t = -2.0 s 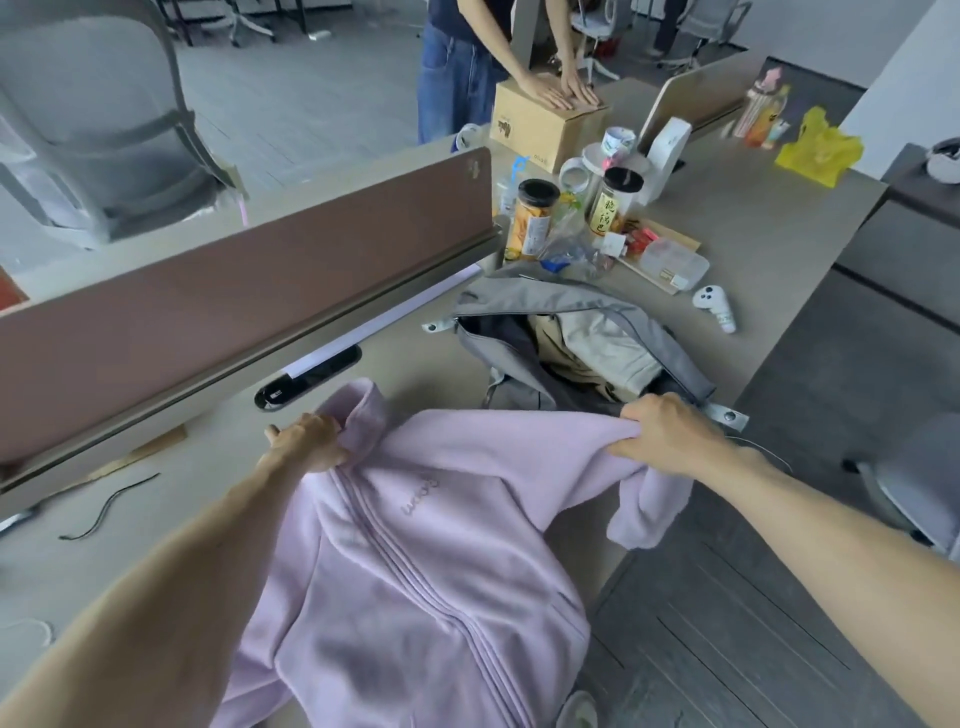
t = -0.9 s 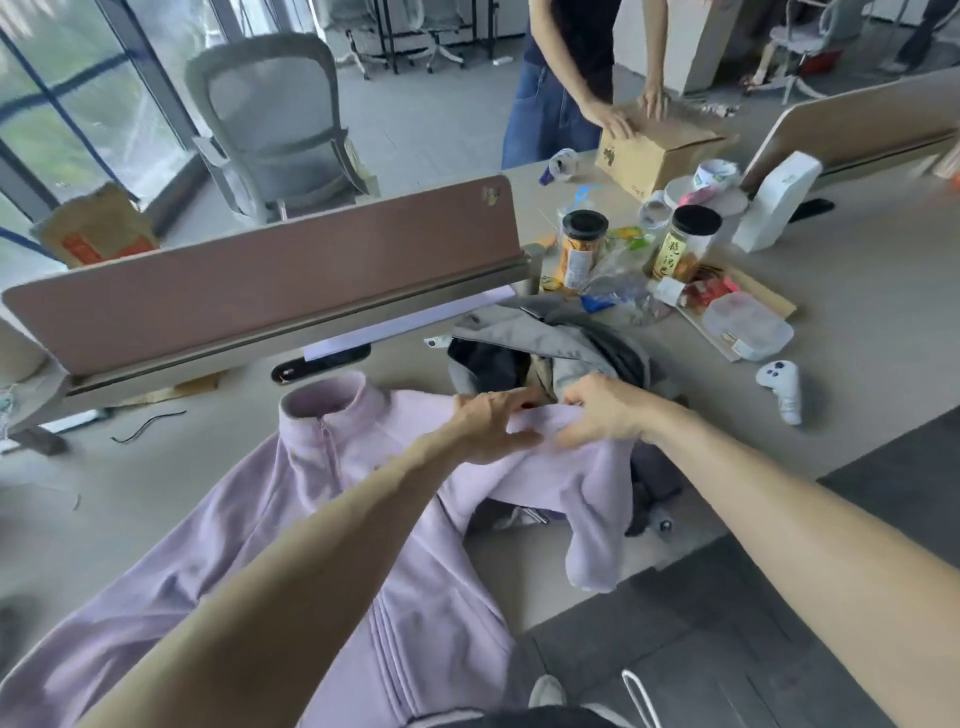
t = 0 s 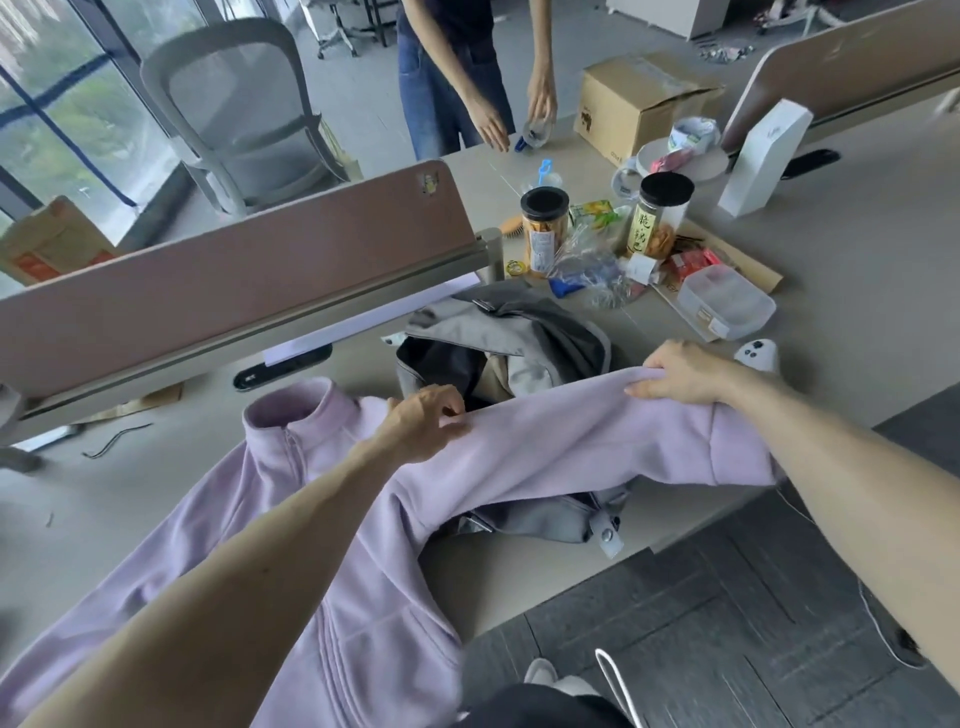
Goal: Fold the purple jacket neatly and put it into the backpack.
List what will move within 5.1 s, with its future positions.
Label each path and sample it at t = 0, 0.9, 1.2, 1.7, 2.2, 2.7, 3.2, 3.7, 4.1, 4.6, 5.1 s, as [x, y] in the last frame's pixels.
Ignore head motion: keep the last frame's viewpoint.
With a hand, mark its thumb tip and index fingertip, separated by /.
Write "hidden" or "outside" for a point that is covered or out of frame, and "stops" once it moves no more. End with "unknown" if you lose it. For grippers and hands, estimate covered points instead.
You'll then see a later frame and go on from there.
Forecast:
purple fleece jacket: [360, 578] [375, 555] [366, 557] [331, 565] [343, 559] [340, 547] [322, 544] [319, 552] [315, 558] [237, 587] [263, 585]
left hand: [467, 423]/[456, 412] [447, 413]/[438, 399] [429, 429]/[421, 398] [291, 495]/[274, 459] [304, 433]/[299, 430] [291, 421]/[289, 419] [211, 581]/[203, 551] outside outside outside outside
right hand: [627, 391]/[672, 379] [695, 408]/[687, 403] [642, 383]/[640, 372] [410, 424]/[401, 415] [356, 502]/[353, 486] [349, 544]/[358, 493] [312, 593]/[321, 551] [264, 676]/[261, 632] [204, 714]/[206, 663] outside/[172, 679] outside/[164, 683]

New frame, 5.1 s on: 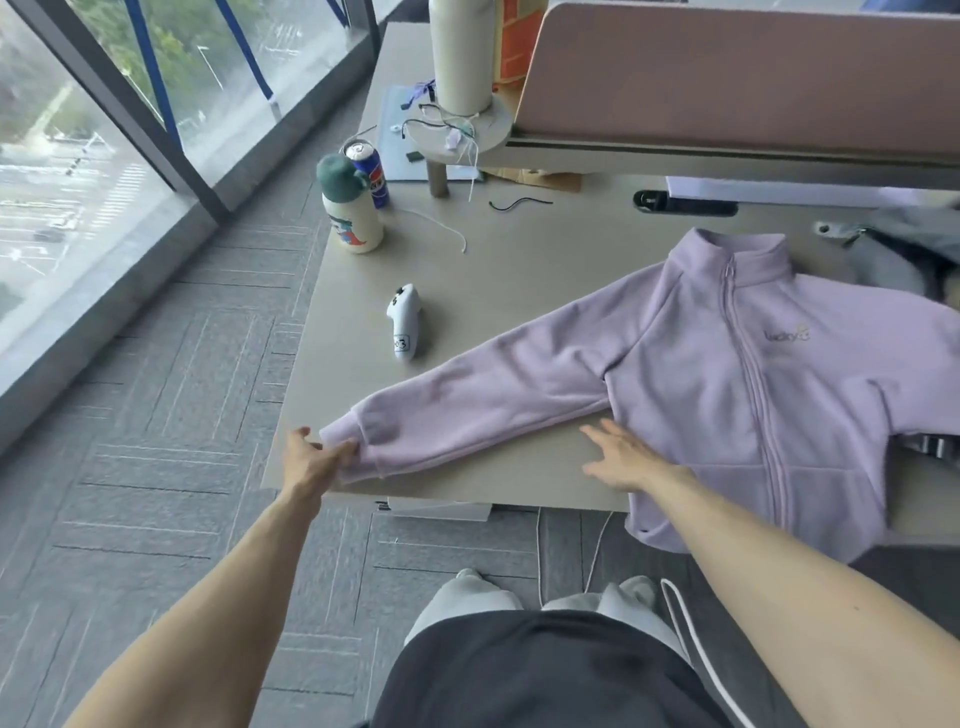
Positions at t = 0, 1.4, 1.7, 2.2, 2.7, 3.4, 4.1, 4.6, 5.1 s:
purple fleece jacket: [742, 390] [861, 417] [803, 413] [748, 403] [723, 398] [672, 375] [670, 372] [737, 351] [808, 336]
left hand: [359, 445]/[310, 433] [929, 315]/[908, 285] [830, 387]/[833, 362] [639, 358]/[631, 326] [629, 345]/[632, 316] [556, 270]/[568, 242] [763, 409]/[760, 381] [943, 399]/[943, 373] outside
right hand: [589, 468]/[585, 424] outside/[865, 313] [873, 409]/[855, 405] [848, 447]/[858, 442] [829, 442]/[860, 453] [761, 394]/[774, 401] [885, 413]/[884, 421] outside outside

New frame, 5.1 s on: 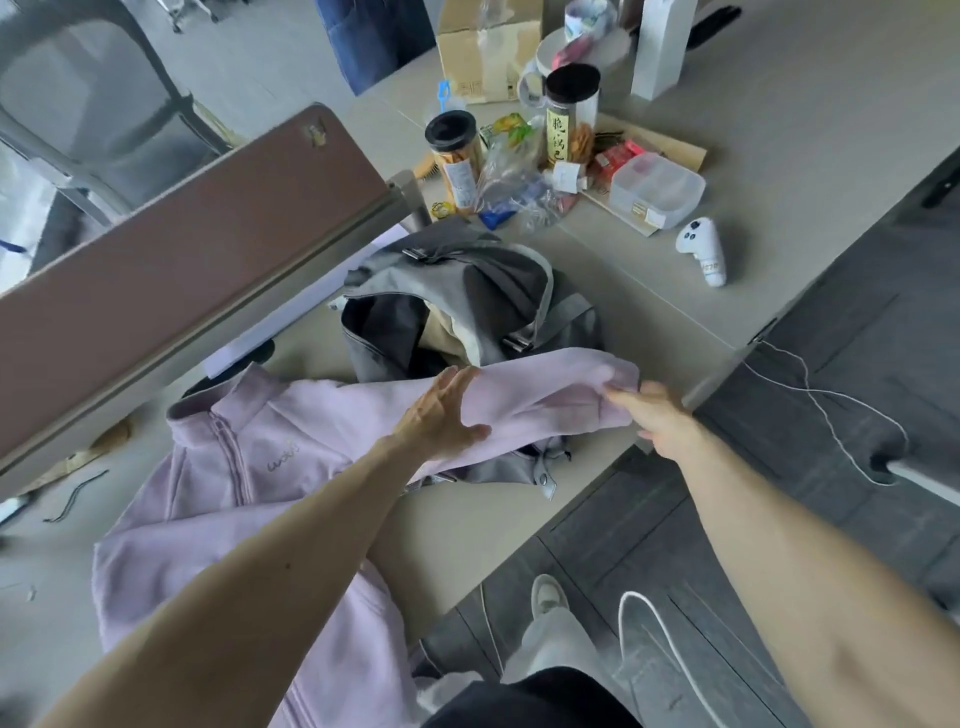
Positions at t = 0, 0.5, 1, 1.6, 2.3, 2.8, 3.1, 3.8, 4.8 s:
purple fleece jacket: [247, 525] [250, 486] [263, 556] [208, 617] [266, 583] [253, 594] [247, 612] [216, 652] [252, 665]
left hand: [487, 429]/[477, 368] [471, 374]/[453, 365] [310, 242]/[371, 292] [72, 571]/[93, 562] [160, 713]/[160, 700] outside outside outside outside
right hand: [598, 382]/[618, 389] [582, 290]/[598, 274] [340, 209]/[358, 176] [179, 460]/[162, 435] [326, 568]/[322, 522] [403, 678]/[399, 593] outside/[386, 652] outside/[342, 656] [524, 666]/[500, 631]

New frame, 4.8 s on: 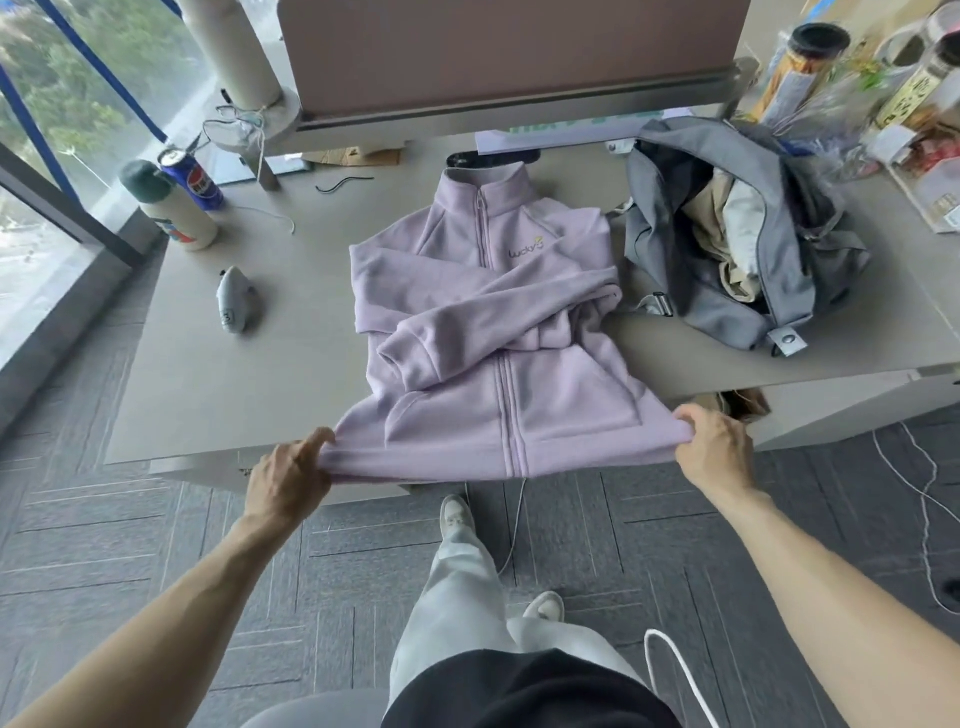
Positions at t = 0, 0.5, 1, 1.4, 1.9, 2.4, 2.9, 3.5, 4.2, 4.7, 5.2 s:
purple fleece jacket: [495, 330] [493, 355] [486, 313] [479, 315] [473, 291] [474, 284] [481, 312] [468, 260] [458, 200] [459, 217] [462, 232]
left hand: [313, 467]/[327, 443] [390, 512]/[378, 503] [404, 366]/[395, 353] [434, 337]/[421, 301] [422, 266]/[415, 231] [391, 368]/[361, 357] [375, 416]/[354, 409] [311, 265]/[315, 268] [336, 152]/[348, 176] [403, 193]/[372, 173] [440, 244]/[420, 223]
right hand: [695, 447]/[683, 418] [665, 469]/[633, 462] [563, 357]/[575, 326] [508, 334]/[526, 291] [490, 264]/[513, 231] [553, 355]/[591, 319] [590, 380]/[625, 385] [619, 245]/[618, 251] [574, 156]/[572, 141] [532, 191]/[551, 165] [494, 234]/[506, 218]

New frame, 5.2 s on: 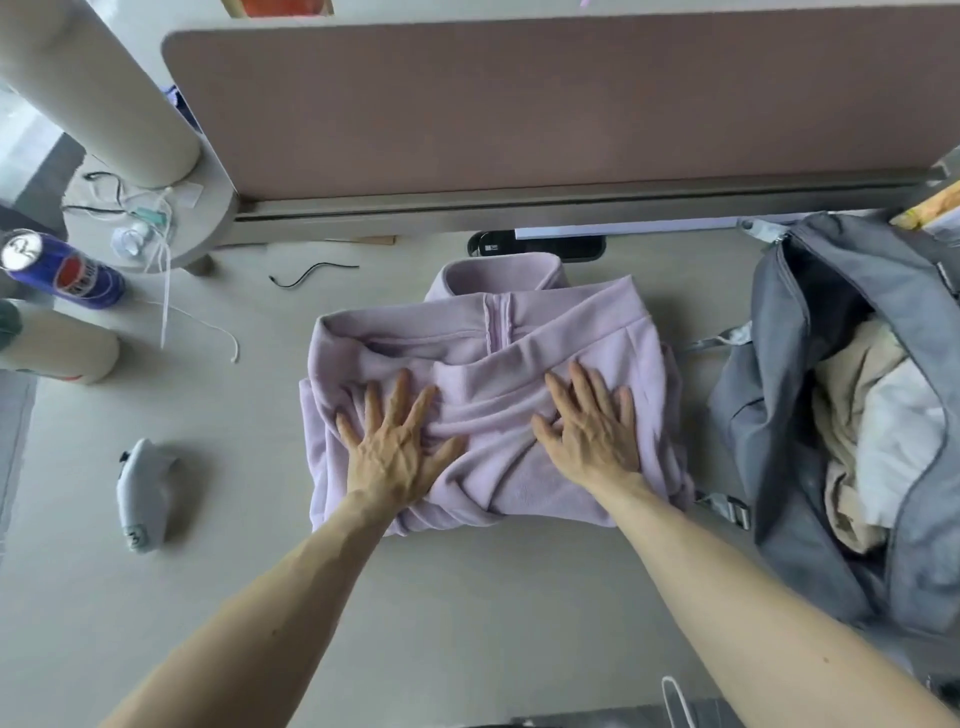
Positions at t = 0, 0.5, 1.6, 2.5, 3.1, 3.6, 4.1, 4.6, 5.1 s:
purple fleece jacket: [492, 408] [489, 408] [483, 427] [480, 422] [474, 429] [473, 432] [476, 434] [540, 430] [565, 432]
left hand: [459, 436]/[428, 380] [363, 450]/[316, 444] [367, 401]/[381, 362] [351, 467]/[318, 484] [290, 460]/[282, 490] [310, 482]/[284, 493] [356, 499]/[353, 433] [616, 421]/[584, 376] [584, 384]/[586, 388]
right hand: [539, 415]/[554, 373] [590, 430]/[621, 395] [563, 389]/[549, 336] [619, 413]/[658, 408] [601, 425]/[624, 392] [490, 477]/[506, 419] [455, 490]/[464, 436] [635, 435]/[623, 422] [577, 480]/[577, 444]

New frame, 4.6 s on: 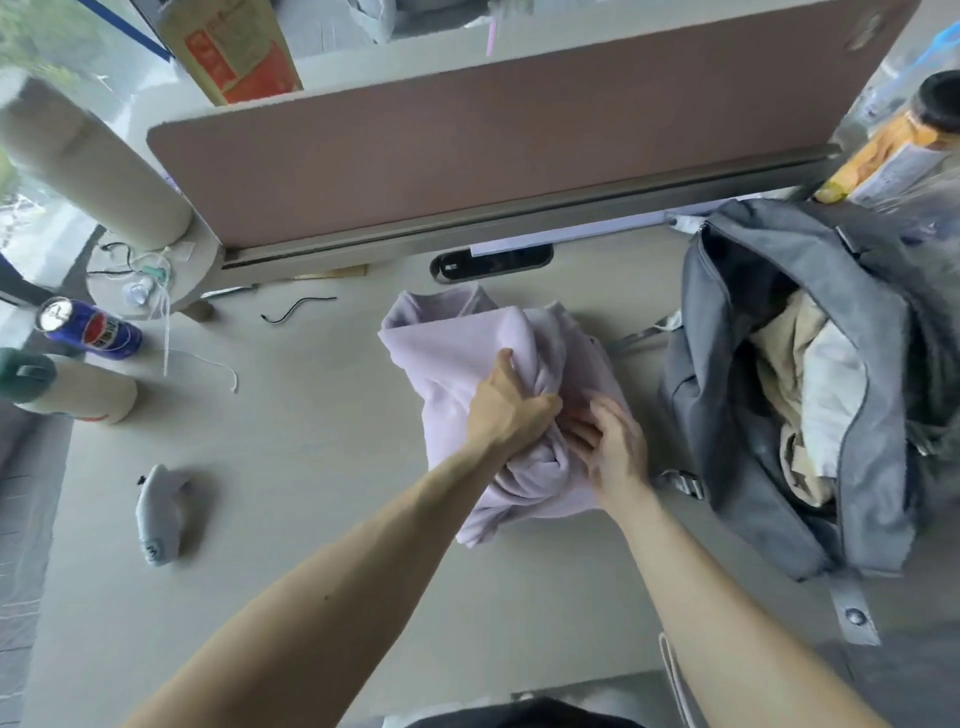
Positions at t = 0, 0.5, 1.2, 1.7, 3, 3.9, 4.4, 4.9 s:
purple fleece jacket: [495, 417] [520, 416] [510, 439] [484, 476] [831, 415] [783, 409] [877, 406] [951, 405]
gray backpack: [810, 390] [810, 390] [810, 390] [810, 390] [810, 390] [875, 371] outside outside
left hand: [550, 396]/[522, 362] [521, 368]/[527, 373] [494, 455]/[477, 417] [469, 495]/[442, 415] [822, 440]/[764, 366] [749, 430]/[722, 376] [843, 417]/[801, 355] [834, 396]/[795, 397]
right hand: [578, 411]/[567, 400] [529, 457]/[532, 428] [530, 451]/[569, 463] [524, 490]/[559, 496] [890, 428]/[880, 402] outside outside outside

